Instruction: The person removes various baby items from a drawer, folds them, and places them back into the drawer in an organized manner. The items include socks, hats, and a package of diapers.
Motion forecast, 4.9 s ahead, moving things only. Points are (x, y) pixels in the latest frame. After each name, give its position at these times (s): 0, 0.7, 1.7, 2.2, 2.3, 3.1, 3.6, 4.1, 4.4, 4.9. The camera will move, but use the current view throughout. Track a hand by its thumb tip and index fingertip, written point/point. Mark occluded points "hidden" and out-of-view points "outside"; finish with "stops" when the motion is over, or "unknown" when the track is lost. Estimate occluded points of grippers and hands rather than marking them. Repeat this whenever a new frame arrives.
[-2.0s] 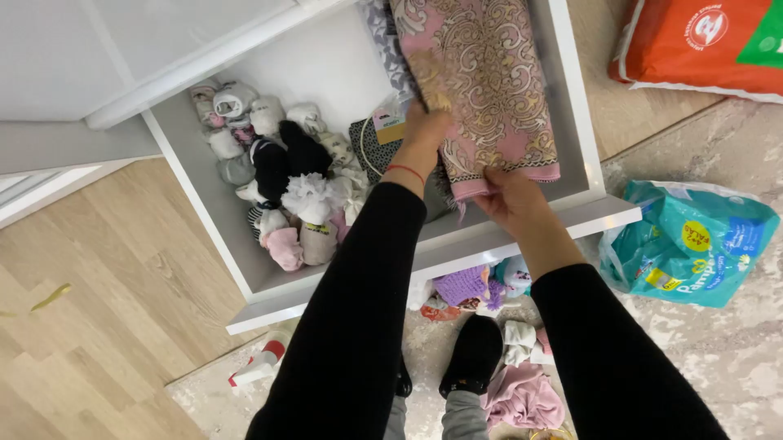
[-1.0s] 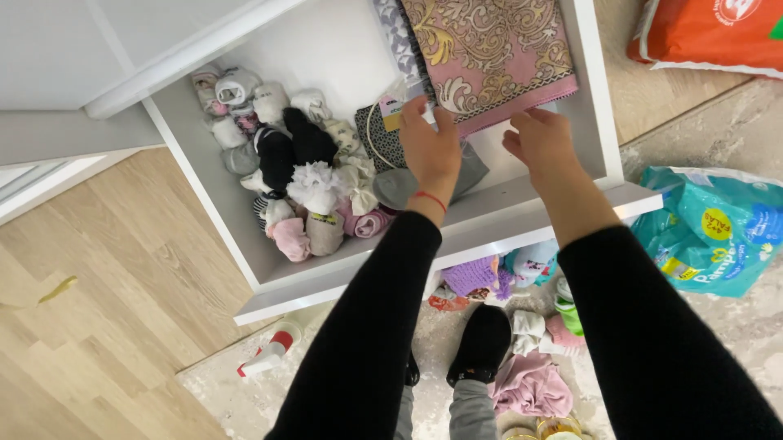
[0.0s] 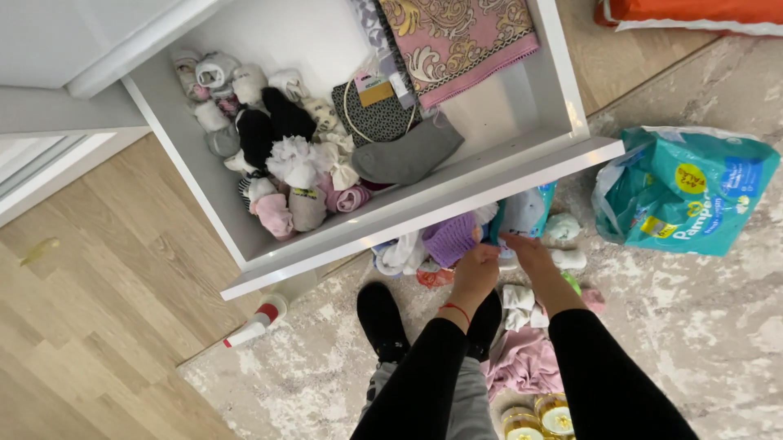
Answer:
light blue socks: (522, 214) (516, 235) (541, 286) (506, 302) (504, 297) (479, 303) (490, 249) (480, 211) (476, 217) (485, 215)
left hand: (495, 258)/(499, 250) (505, 265)/(502, 236) (467, 235)/(468, 254) (477, 226)/(479, 238) (482, 227)/(483, 237) (455, 225)/(465, 231) (366, 216)/(390, 234) (487, 220)/(489, 210) (472, 207)/(475, 212) (452, 183)/(472, 195)
right hand: (510, 239)/(503, 234) (506, 254)/(518, 247) (629, 252)/(624, 263) (482, 284)/(499, 250) (481, 276)/(497, 250) (489, 250)/(485, 264) (578, 215)/(561, 201) (508, 214)/(510, 195) (492, 227)/(494, 195) (519, 215)/(507, 186)

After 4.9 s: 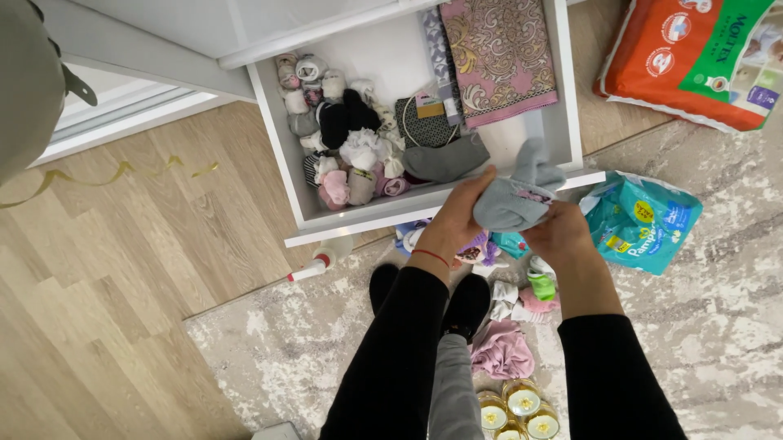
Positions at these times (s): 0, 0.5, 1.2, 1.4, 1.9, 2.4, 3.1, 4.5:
light blue socks: (516, 196) (464, 174) (397, 163) (397, 163) (398, 175) stops
white frilly socks: hidden hidden hidden hidden hidden hidden (442, 237) (499, 246)
purple knitted item: (480, 246) (480, 246) (480, 246) (480, 246) (480, 246) (480, 246) (505, 243) (509, 243)
left hand: (496, 171)/(507, 182) (453, 156)/(452, 160) (415, 193)/(409, 181) (414, 200)/(407, 182) (497, 231)/(502, 220) (465, 260)/(459, 258) (459, 254)/(453, 247) (488, 239)/(492, 237)
right hand: (534, 205)/(525, 185) (477, 170)/(479, 166) (413, 183)/(409, 177) (412, 183)/(407, 179) (515, 230)/(499, 224) (499, 274)/(495, 274) (498, 264)/(515, 268) (514, 260)/(511, 260)

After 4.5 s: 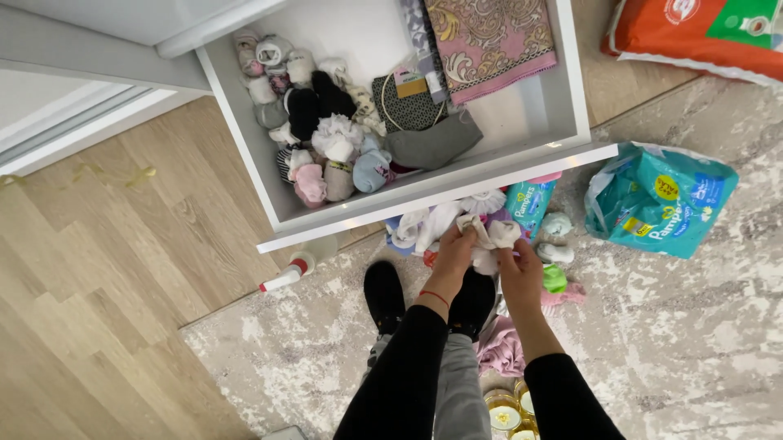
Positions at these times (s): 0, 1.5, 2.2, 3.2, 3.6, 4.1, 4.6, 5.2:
white frilly socks: (487, 235) (472, 203) (470, 198) (465, 180) (469, 166) (474, 191) (455, 192) (430, 149)
left hand: (475, 227)/(480, 224) (442, 178)/(463, 198) (470, 204)/(465, 190) (427, 169)/(424, 173) (455, 169)/(452, 173) (461, 186)/(468, 188) (442, 174)/(447, 175) (405, 153)/(410, 144)
right hand: (503, 250)/(500, 250) (473, 197)/(478, 193) (489, 188)/(485, 189) (509, 175)/(516, 175) (464, 184)/(491, 161) (485, 193)/(489, 175) (469, 184)/(465, 187) (437, 156)/(444, 143)

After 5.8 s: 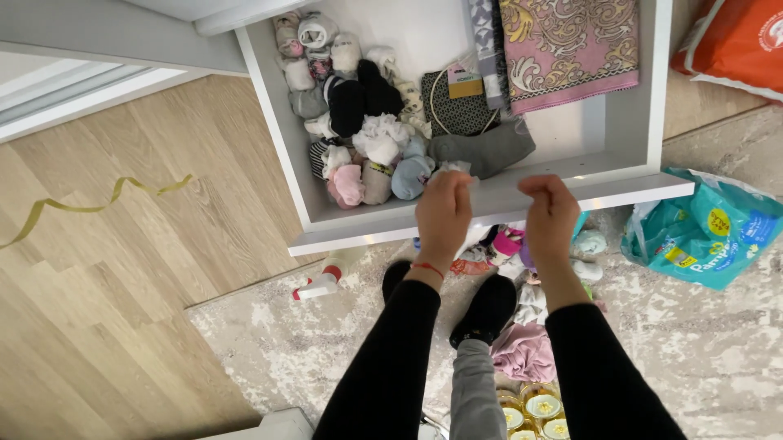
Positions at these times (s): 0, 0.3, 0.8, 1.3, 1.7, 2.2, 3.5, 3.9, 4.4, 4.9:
cream folded cloth: hidden hidden (469, 229) (503, 235) (545, 267) (549, 271) (545, 254) (527, 251) (505, 195) (467, 143)
left hand: (463, 182)/(471, 183) (502, 259)/(502, 265) (490, 251)/(489, 244) (503, 255)/(495, 244) (510, 265)/(507, 249) (537, 264)/(536, 258) (527, 251)/(534, 257) (522, 235)/(520, 230) (488, 185)/(482, 165) (452, 160)/(441, 132)
right hand: (544, 194)/(522, 187) (553, 246)/(536, 234) (497, 269)/(491, 261) (521, 264)/(511, 259) (540, 297)/(536, 276) (567, 274)/(576, 267) (547, 267)/(546, 263) (588, 250)/(585, 238) (531, 196)/(534, 172) (489, 147)/(495, 135)

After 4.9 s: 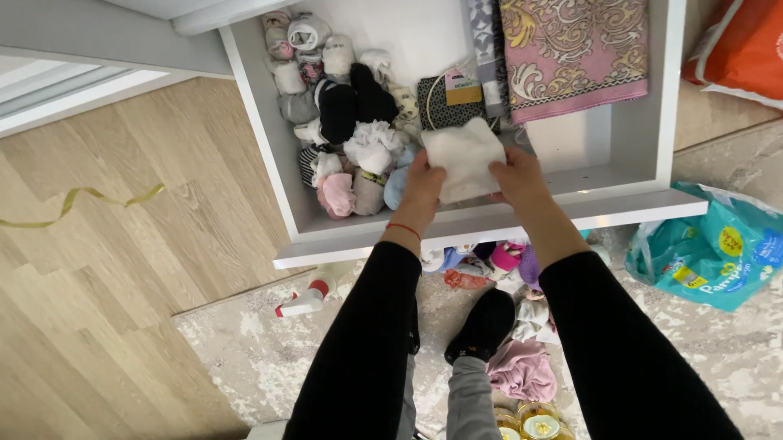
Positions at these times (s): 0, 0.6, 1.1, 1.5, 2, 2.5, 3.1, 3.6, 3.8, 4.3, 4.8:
cream folded cloth: (465, 160) (450, 98) stops
magenta and cream socks: (507, 255) (507, 255) (507, 255) (507, 255) (507, 255) (507, 255) (497, 276) (533, 297) (536, 297) (538, 295) (538, 259)
left hand: (449, 176)/(438, 146) (441, 140)/(446, 133) (522, 277)/(514, 284) (490, 274)/(491, 275) (513, 297)/(507, 292) (495, 280)/(490, 278) (491, 266)/(481, 270) (518, 291)/(520, 285) (500, 281)/(503, 283) (515, 268)/(516, 271) (458, 235)/(474, 242)
right hand: (488, 164)/(495, 151) (510, 151)/(503, 142) (553, 271)/(535, 260) (499, 273)/(497, 271) (501, 318)/(498, 322) (492, 262)/(487, 253) (493, 275)/(492, 273) (535, 294)/(537, 285) (563, 293)/(552, 292) (561, 295)/(548, 291) (576, 286)/(593, 297)

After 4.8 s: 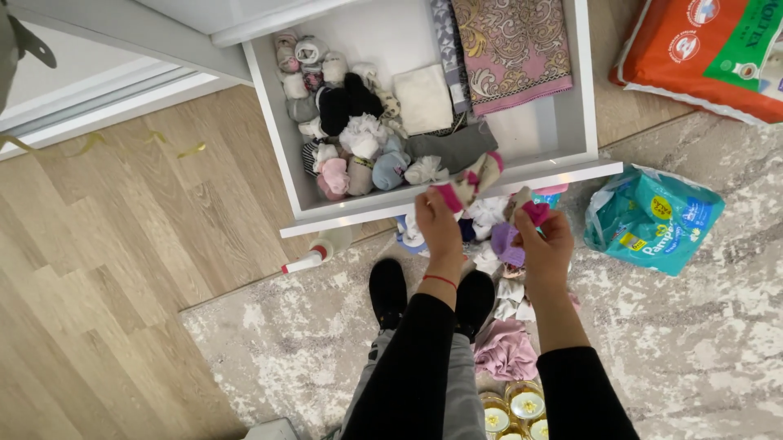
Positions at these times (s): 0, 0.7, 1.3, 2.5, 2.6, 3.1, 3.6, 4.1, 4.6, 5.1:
magenta and cream socks: (489, 196) (484, 196) (452, 178) (422, 122) stops
white baby socks: (414, 230) (414, 230) (414, 230) (414, 230) (414, 230) (414, 230) (436, 229) (465, 225) (456, 232) (476, 233)
dark navy socks: (466, 230) (466, 230) (466, 230) (466, 230) (466, 230) (466, 230) (466, 230) (466, 230) (465, 239) (477, 247)
left hand: (431, 190)/(444, 198) (484, 192)/(489, 194) (448, 191)/(450, 164) (419, 143)/(425, 140) (435, 149)/(441, 145) (432, 255)/(411, 244) (449, 234)/(426, 225) (463, 245)/(453, 234) (455, 247)/(450, 244) (467, 257)/(462, 247)
right hand: (519, 213)/(532, 221) (496, 199)/(489, 181) (483, 175)/(480, 182) (459, 150)/(448, 134) (472, 149)/(457, 134) (488, 260)/(476, 252) (466, 259)/(459, 255) (458, 255)/(455, 252) (464, 255)/(458, 253) (473, 271)/(494, 253)

